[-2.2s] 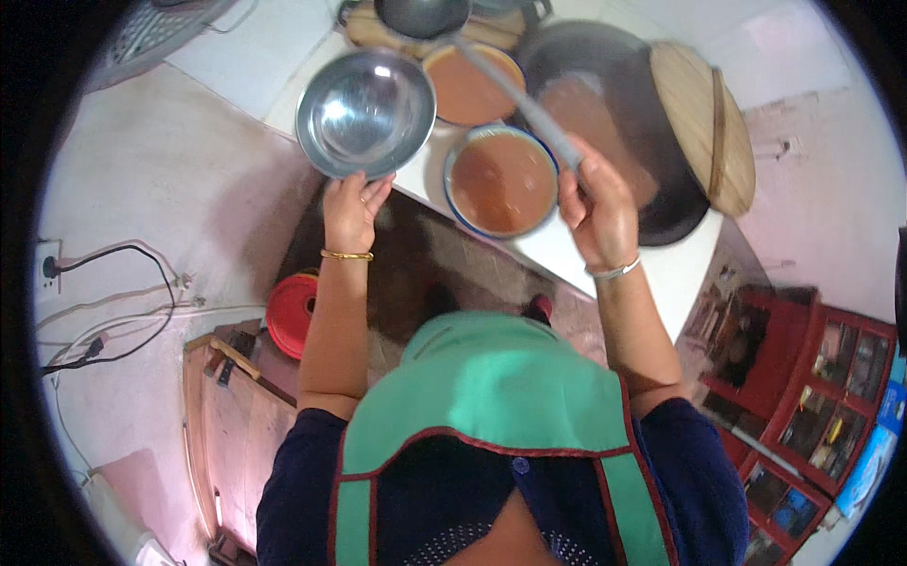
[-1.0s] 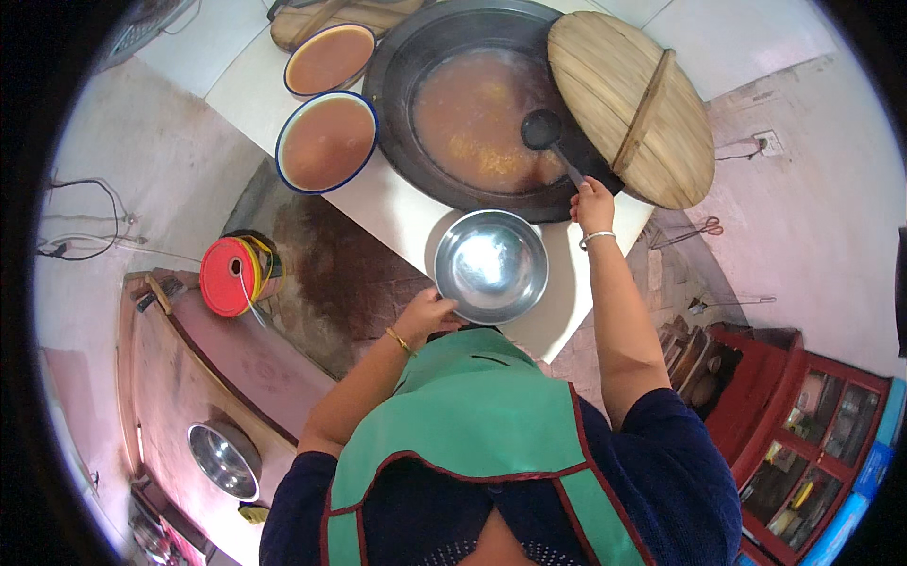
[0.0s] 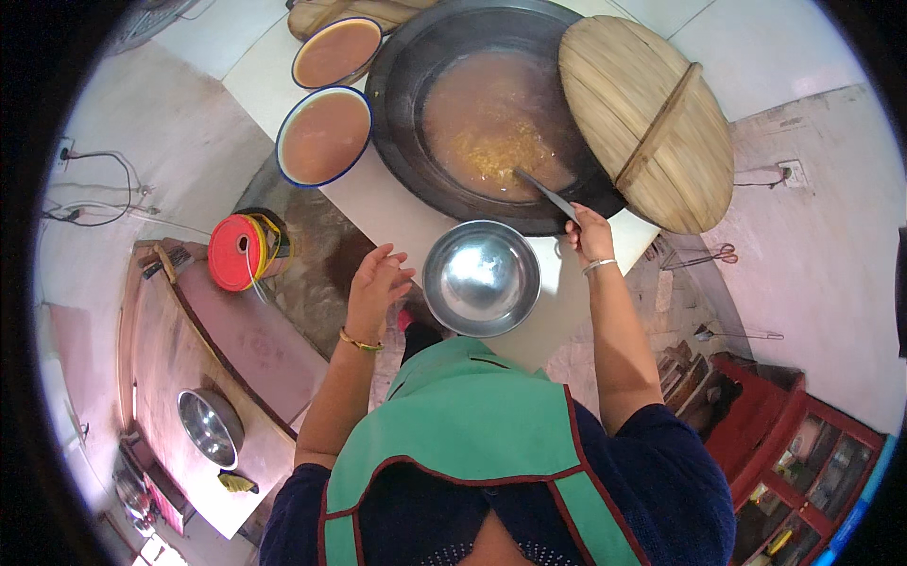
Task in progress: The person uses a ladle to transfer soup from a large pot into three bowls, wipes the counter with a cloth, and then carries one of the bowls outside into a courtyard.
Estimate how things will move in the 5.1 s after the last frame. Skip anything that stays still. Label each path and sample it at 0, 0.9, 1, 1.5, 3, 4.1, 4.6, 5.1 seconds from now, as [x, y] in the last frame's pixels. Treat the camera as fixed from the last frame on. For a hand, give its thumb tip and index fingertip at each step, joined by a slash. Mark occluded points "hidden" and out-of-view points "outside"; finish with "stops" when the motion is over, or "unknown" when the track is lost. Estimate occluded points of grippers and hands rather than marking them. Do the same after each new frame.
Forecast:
long metal ladle: [543, 191] [521, 187] [531, 197] [529, 318] [514, 133] [536, 281] [547, 328] [581, 196]
left hand: [392, 258]/[393, 247] [378, 287]/[382, 269] [379, 293]/[387, 275] [407, 328]/[416, 308] [473, 206]/[472, 195] [510, 322]/[519, 291] [503, 366]/[515, 336] [462, 247]/[489, 242]
right hand: [578, 208]/[569, 204] [596, 245]/[582, 234] [611, 272]/[597, 258] [608, 404]/[601, 381] [545, 153]/[538, 148] [616, 373]/[601, 349] [570, 437]/[581, 415] [593, 246]/[601, 233]

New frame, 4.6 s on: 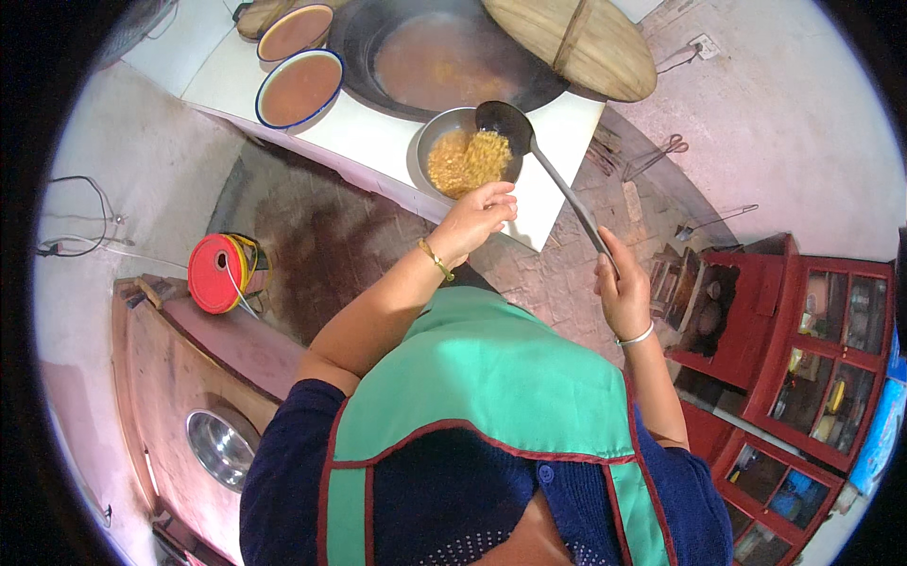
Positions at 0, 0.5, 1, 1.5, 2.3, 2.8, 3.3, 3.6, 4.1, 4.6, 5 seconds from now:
long metal ladle: [539, 156] [528, 78] [482, 92] [459, 62] [513, 153] [531, 84] [491, 62] [480, 78] [480, 49] [514, 144] [533, 105]
left hand: [513, 205]/[513, 188] [446, 111]/[465, 118] [368, 89]/[405, 84] [363, 88]/[401, 82] unknown
right hand: [603, 257]/[603, 231] [551, 111]/[554, 104] [515, 98]/[506, 100] [527, 89]/[514, 88] [618, 210]/[601, 202] [603, 184]/[602, 159] [516, 87]/[518, 83] [504, 83]/[497, 83] [558, 75]/[544, 74] [628, 184]/[608, 180] [613, 212]/[612, 186]

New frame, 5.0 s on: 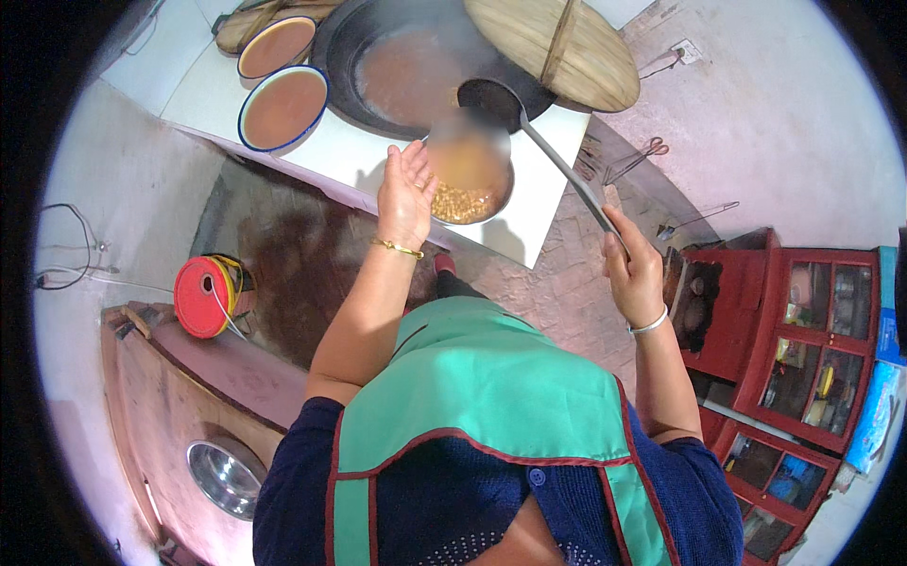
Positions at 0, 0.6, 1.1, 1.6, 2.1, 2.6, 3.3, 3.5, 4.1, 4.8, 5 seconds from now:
small steel bowl: [468, 178] [468, 178] [468, 178] [468, 178] [468, 178] [468, 178] [456, 181] [456, 182] [351, 364] outside outside
long metal ladle: [531, 132] [505, 111] [496, 93] [534, 164] [543, 135] [522, 151] [511, 142] stops
left hand: [389, 149]/[420, 144] [383, 115]/[408, 114] [364, 123]/[398, 121] [365, 174]/[401, 162] [353, 182]/[387, 168] [364, 188]/[387, 182] [415, 212]/[404, 194] [414, 214]/[402, 196] [341, 423]/[318, 402] outside outside
right hand: [610, 237]/[609, 211] [520, 125]/[519, 119] [577, 132]/[562, 129] [627, 223]/[613, 211] [614, 195]/[604, 183] [556, 239]/[550, 213] [509, 171]/[501, 166] [509, 169]/[501, 162] [400, 301]/[381, 286] [304, 565]/[300, 564] outside

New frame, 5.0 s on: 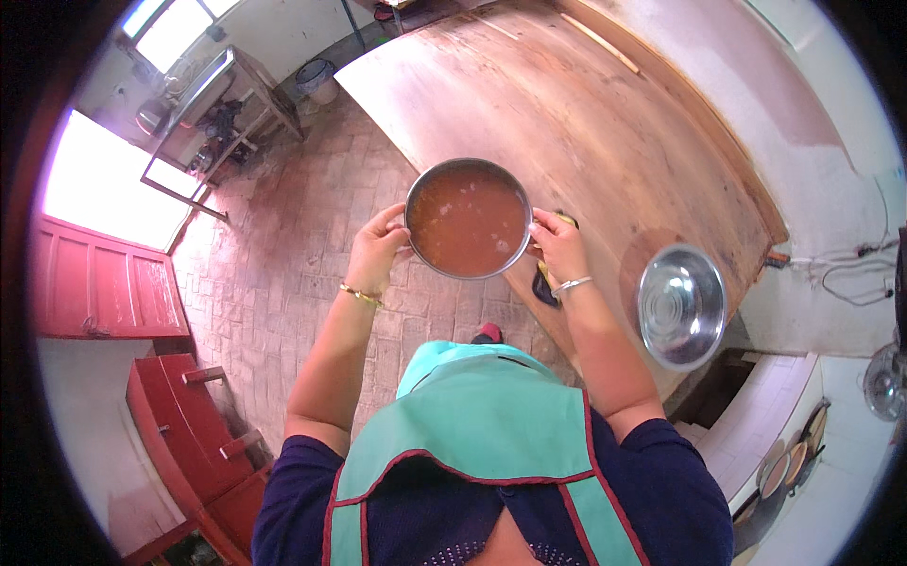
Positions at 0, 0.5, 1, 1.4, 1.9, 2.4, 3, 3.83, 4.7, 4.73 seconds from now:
small steel bowl: [469, 218] [459, 101] [469, 103] [466, 87] stops
blue-rimmed enamel bowl, pale inside: [774, 474] [774, 474] [774, 474] [774, 474] [774, 474] [774, 474] [768, 469] [777, 460] [535, 326] [527, 311]
left hand: [408, 232]/[408, 207] [418, 101]/[423, 89] [436, 100]/[441, 95] [543, 141]/[548, 140] [706, 485]/[697, 487] [764, 483]/[762, 482] [772, 450]/[770, 446] [770, 442]/[773, 429] [461, 337]/[458, 308] [455, 323]/[453, 294]
right hand: [532, 225]/[526, 212] [501, 118]/[504, 112] [501, 121]/[505, 120] [581, 177]/[585, 171] [690, 521]/[687, 515] [738, 534]/[739, 529] [758, 490]/[759, 486] [781, 476]/[783, 468] [591, 290]/[580, 278] [585, 278]/[575, 266]

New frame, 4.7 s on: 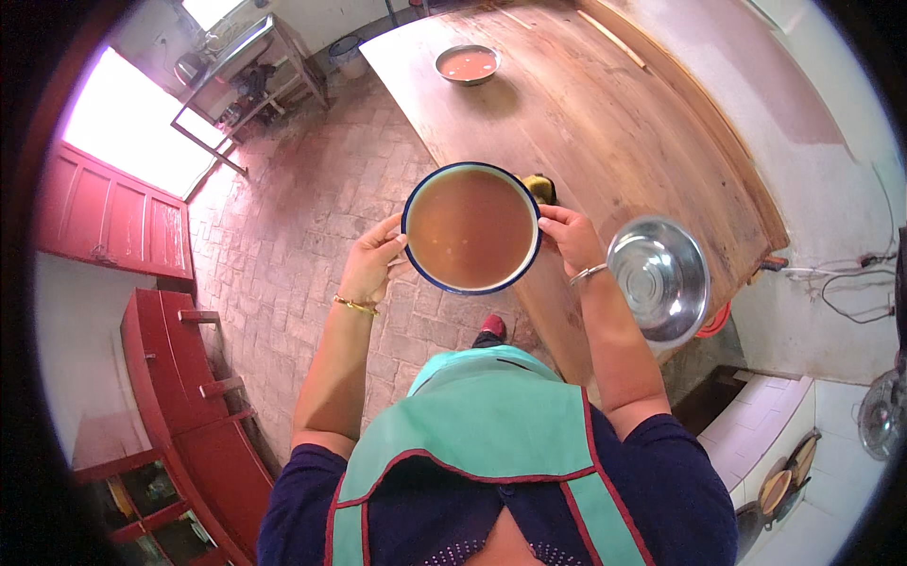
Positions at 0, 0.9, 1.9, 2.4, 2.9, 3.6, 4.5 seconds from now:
blue-rimmed enamel bowl, pale inside: [471, 228] [501, 105] [512, 98] stops
blue-rimmed enamel bowl, yellow inside: [774, 491] [774, 491] [774, 491] [774, 491] [774, 491] [772, 484] [761, 422]
yellow and black cloth: [540, 188] [540, 188] [621, 345] [709, 434] stops
left hand: [406, 236]/[410, 213] [466, 108]/[471, 103] [600, 309]/[612, 301] [723, 464]/[726, 460] [778, 463]/[778, 460] [775, 465]/[776, 459] [748, 413]/[752, 392]
right hand: [542, 217]/[534, 207] [547, 132]/[546, 129] [588, 352]/[605, 339] [695, 520]/[699, 515] [753, 528]/[755, 523] [761, 506]/[764, 502] [771, 438]/[772, 427]

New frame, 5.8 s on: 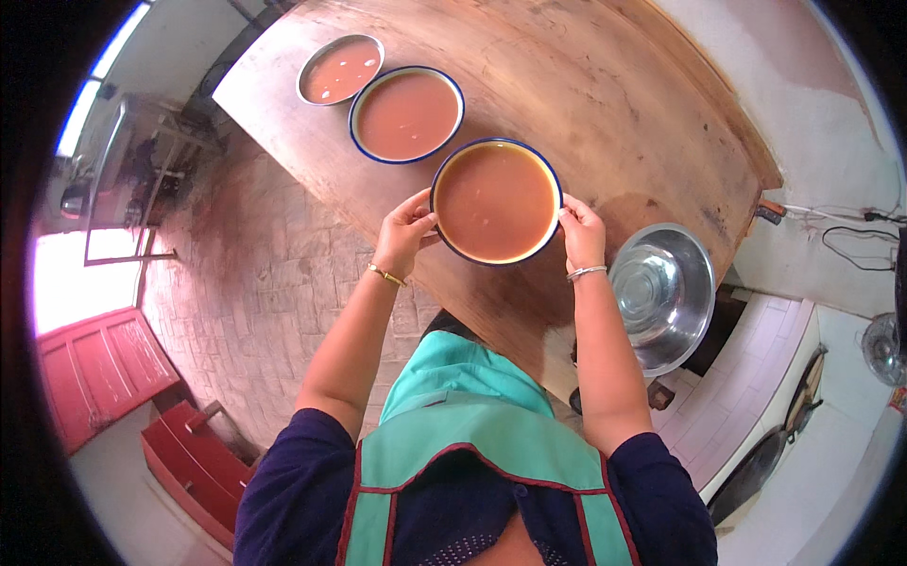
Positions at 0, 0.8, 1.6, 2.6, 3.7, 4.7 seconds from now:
blue-rimmed enamel bowl, yellow inside: [496, 201] [504, 179] [504, 179] [504, 179] hidden hidden
yellow and black cloth: hidden [603, 375] [558, 375] [760, 485] [792, 400] [769, 451]
left hand: [437, 216]/[434, 193] [536, 336]/[546, 320] [524, 369]/[539, 359] [751, 474]/[753, 477] [788, 392]/[790, 395] [753, 427]/[757, 438]
right hand: [561, 209]/[558, 195] [589, 386]/[601, 371] [535, 372]/[537, 356] [740, 489]/[749, 486] [783, 391]/[785, 395] [749, 432]/[753, 434]

